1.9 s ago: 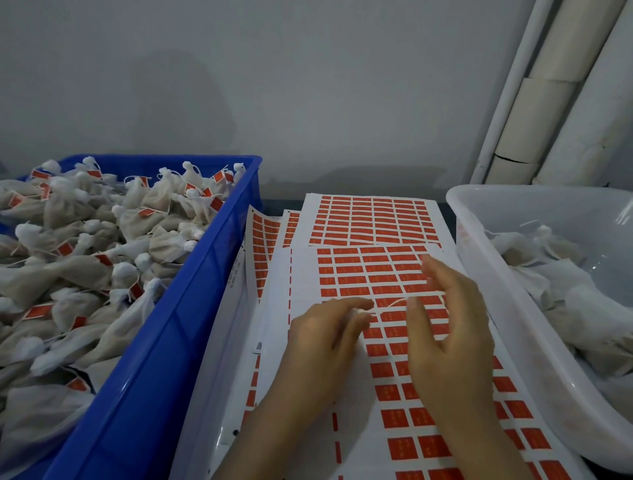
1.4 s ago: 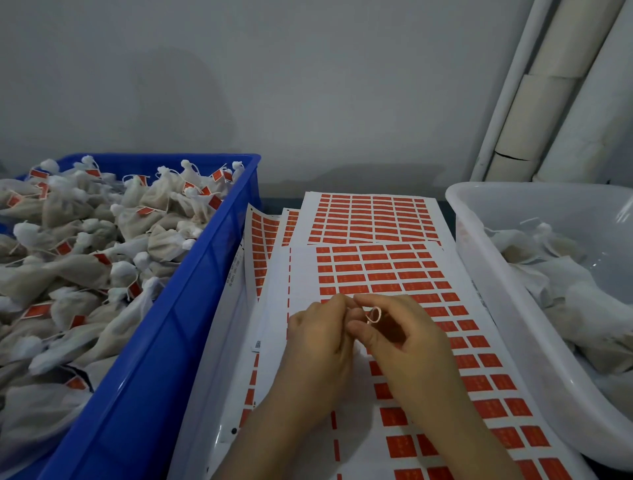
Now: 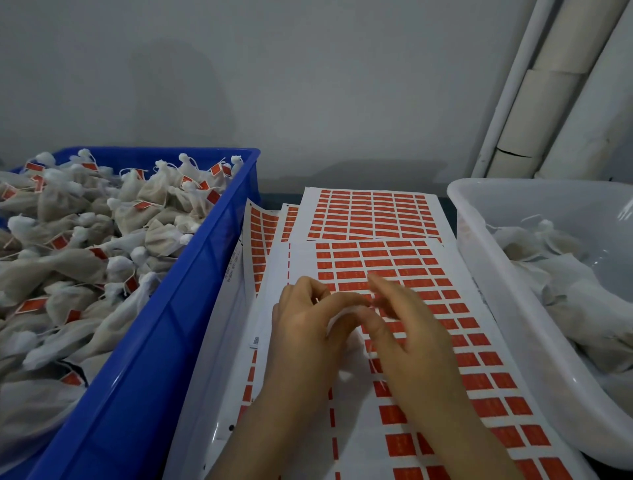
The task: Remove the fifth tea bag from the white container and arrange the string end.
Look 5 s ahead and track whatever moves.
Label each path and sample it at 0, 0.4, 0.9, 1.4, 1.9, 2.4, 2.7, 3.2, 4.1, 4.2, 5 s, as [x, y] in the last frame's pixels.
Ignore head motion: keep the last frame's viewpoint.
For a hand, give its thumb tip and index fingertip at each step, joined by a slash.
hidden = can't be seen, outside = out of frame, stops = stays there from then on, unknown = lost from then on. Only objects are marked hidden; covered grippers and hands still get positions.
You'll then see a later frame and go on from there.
white drawstring tea bag: [351, 341] [342, 320] [332, 320] [331, 319] [342, 324] [339, 325] [341, 319] [359, 360] [356, 361] [359, 361] [354, 377]
left hand: [362, 311]/[351, 294] [364, 299]/[352, 286] [326, 284]/[350, 306] [344, 313]/[334, 300] [343, 316]/[342, 295] [328, 300]/[329, 301] [329, 290]/[346, 290] [346, 304]/[361, 330] [348, 296]/[361, 308] [345, 292]/[357, 302] [361, 305]/[378, 311]
right hand: [354, 305]/[358, 269] [362, 310]/[369, 318] [348, 330]/[349, 334] [344, 336]/[342, 330] [345, 333]/[345, 314] [342, 338]/[348, 329] [341, 328]/[339, 323] [366, 317]/[363, 310] [385, 301]/[364, 291] [384, 300]/[361, 287] [376, 316]/[353, 294]

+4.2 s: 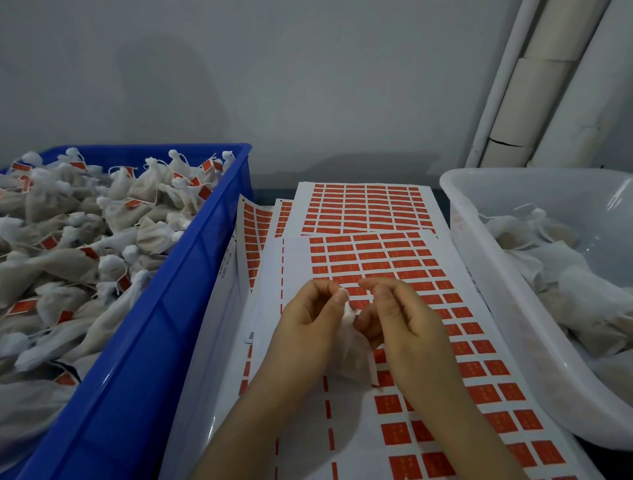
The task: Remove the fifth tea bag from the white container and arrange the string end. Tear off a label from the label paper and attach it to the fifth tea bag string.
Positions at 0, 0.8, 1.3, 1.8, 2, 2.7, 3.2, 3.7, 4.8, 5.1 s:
white drawstring tea bag: [353, 351] [348, 367] [346, 374] [349, 361] [363, 362] [366, 351] [364, 366] [338, 407] [310, 392] [310, 388]
sheet of red labels: [381, 356] [381, 356] [381, 356] [381, 356] [381, 356] [381, 356] [381, 356] [381, 356] [426, 355] [423, 354]
left hand: [339, 284]/[351, 294] [354, 296]/[371, 302] [360, 296]/[370, 306] [338, 277]/[368, 286] [400, 316]/[391, 296] [384, 314]/[380, 292] [375, 317]/[375, 318] [379, 319]/[381, 336] [307, 311]/[299, 308] [291, 301]/[282, 296]
right hand: [377, 290]/[354, 278] [368, 306]/[345, 285] [370, 306]/[348, 291] [393, 285]/[392, 305] [402, 285]/[403, 298] [428, 275]/[406, 270] [418, 278]/[408, 273] [386, 288]/[366, 288] [308, 346]/[343, 285] [309, 345]/[348, 285]

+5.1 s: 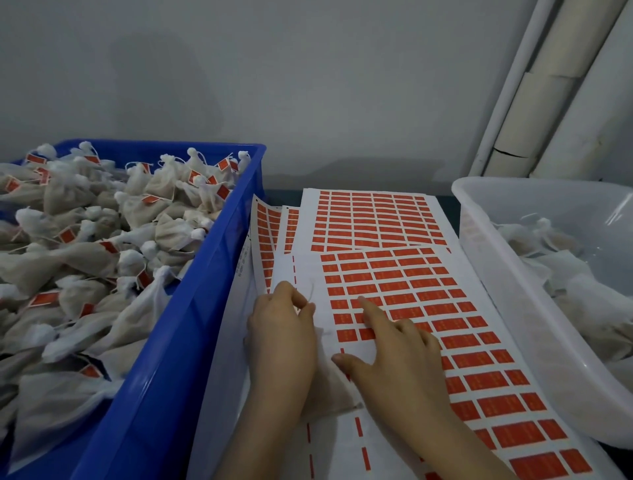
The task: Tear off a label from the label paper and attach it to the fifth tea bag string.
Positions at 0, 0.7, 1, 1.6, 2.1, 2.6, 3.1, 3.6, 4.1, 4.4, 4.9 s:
white drawstring tea bag: [328, 386] [326, 378] [324, 382] [330, 378] [329, 377] [330, 377] [338, 358] [364, 377] [372, 385] stops
sheet of red labels: [445, 354] [452, 346] [445, 333] [450, 326] [453, 326] [372, 337] [414, 347] stops
small red label: hidden hidden [361, 317] [361, 317] [360, 316] [372, 312] [402, 291] [428, 288] [401, 296] [397, 297] [401, 300]
left hand: [309, 301]/[301, 296] [340, 309]/[341, 310] [324, 301]/[329, 312] [331, 298]/[333, 309] [332, 294]/[335, 306] [330, 289]/[330, 298] [348, 284]/[354, 279] [376, 286]/[381, 285] [385, 295]/[393, 283] [390, 297]/[397, 289] [394, 299]/[408, 288]
right hand: [329, 344]/[366, 287] [350, 326]/[368, 279] [340, 339]/[346, 299] [354, 327]/[359, 308] [361, 324]/[359, 312] [368, 315]/[364, 310] [425, 286]/[405, 294] [434, 293]/[421, 283] [421, 298]/[419, 263] [412, 299]/[412, 271] [416, 299]/[411, 275]

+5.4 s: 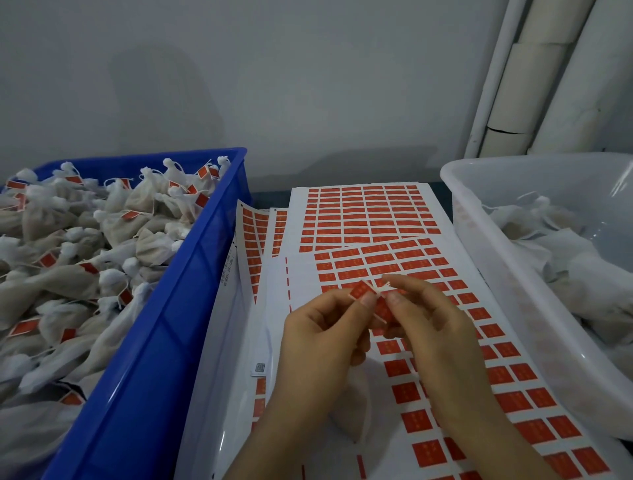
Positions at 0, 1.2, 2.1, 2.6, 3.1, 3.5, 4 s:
left hand: [374, 299]/[385, 301] [385, 314]/[376, 281] [358, 294]/[362, 284] [355, 291]/[360, 284] [362, 296]/[363, 286] [364, 295]/[368, 289] [354, 286]/[361, 281]
right hand: [393, 300]/[388, 279] [392, 302]/[386, 302] [381, 312]/[382, 304] [377, 313]/[377, 307] [388, 308]/[383, 305] [385, 308]/[384, 305] [387, 309]/[383, 299]

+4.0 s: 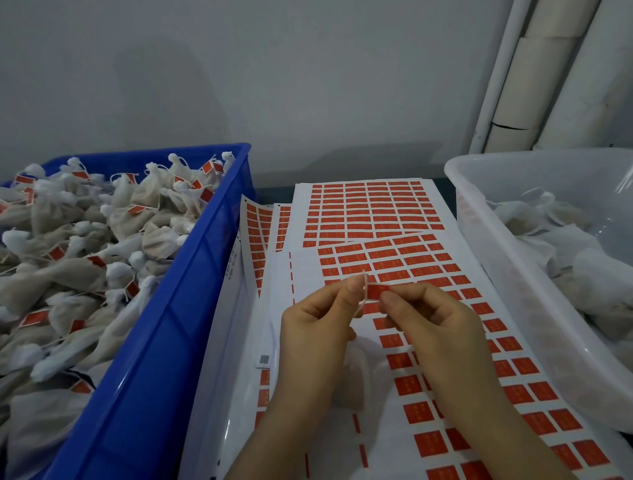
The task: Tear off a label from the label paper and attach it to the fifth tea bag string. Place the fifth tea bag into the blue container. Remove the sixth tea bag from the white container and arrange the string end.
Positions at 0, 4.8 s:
white drawstring tea bag: [605, 278] [405, 304]
left hand: [358, 279]/[364, 274] [380, 268]/[380, 246]
right hand: [390, 302]/[385, 292] [441, 262]/[406, 263]

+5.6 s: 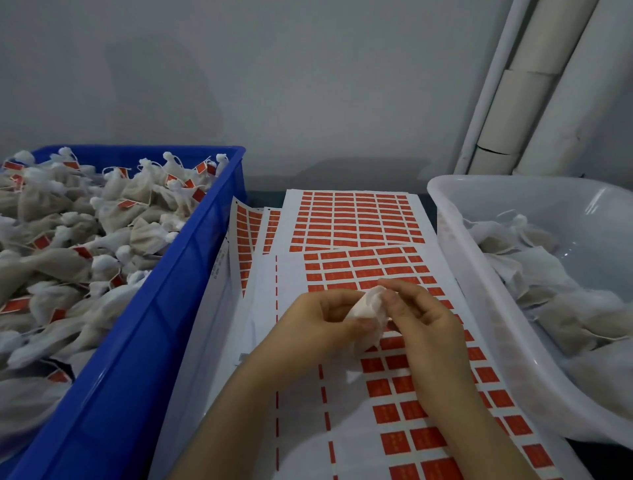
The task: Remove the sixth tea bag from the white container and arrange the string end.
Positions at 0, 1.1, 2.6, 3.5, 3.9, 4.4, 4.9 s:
white drawstring tea bag: [368, 317] [386, 348] [344, 320] [335, 309] [347, 320] stops
left hand: [379, 315]/[381, 294] [389, 333]/[388, 309] [371, 291]/[356, 293] [355, 287]/[356, 286] [367, 299]/[372, 301] [371, 301]/[370, 301] [370, 300]/[366, 290]
right hand: [392, 294]/[383, 285] [374, 297]/[369, 298] [379, 303]/[379, 301] [415, 287]/[412, 288] [365, 306]/[372, 268] [369, 302]/[369, 279] [371, 312]/[371, 299]

